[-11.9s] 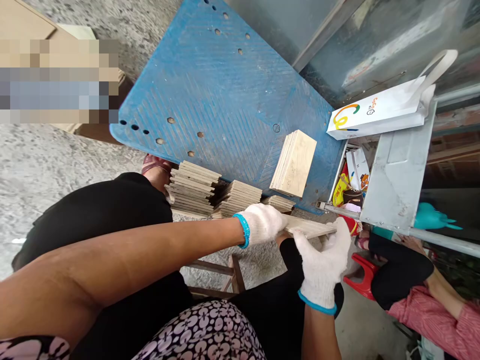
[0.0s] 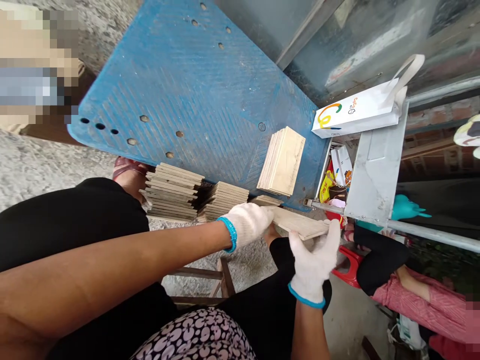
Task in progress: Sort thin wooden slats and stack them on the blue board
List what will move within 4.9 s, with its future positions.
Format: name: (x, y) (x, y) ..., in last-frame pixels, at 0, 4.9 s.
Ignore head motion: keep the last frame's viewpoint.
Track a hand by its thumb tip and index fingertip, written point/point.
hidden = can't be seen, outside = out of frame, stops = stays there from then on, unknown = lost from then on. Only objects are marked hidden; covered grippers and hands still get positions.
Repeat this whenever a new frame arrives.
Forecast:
thin wooden slat: (298, 223) (289, 161)
right hand: (292, 230)/(333, 222) (274, 213)/(305, 214)

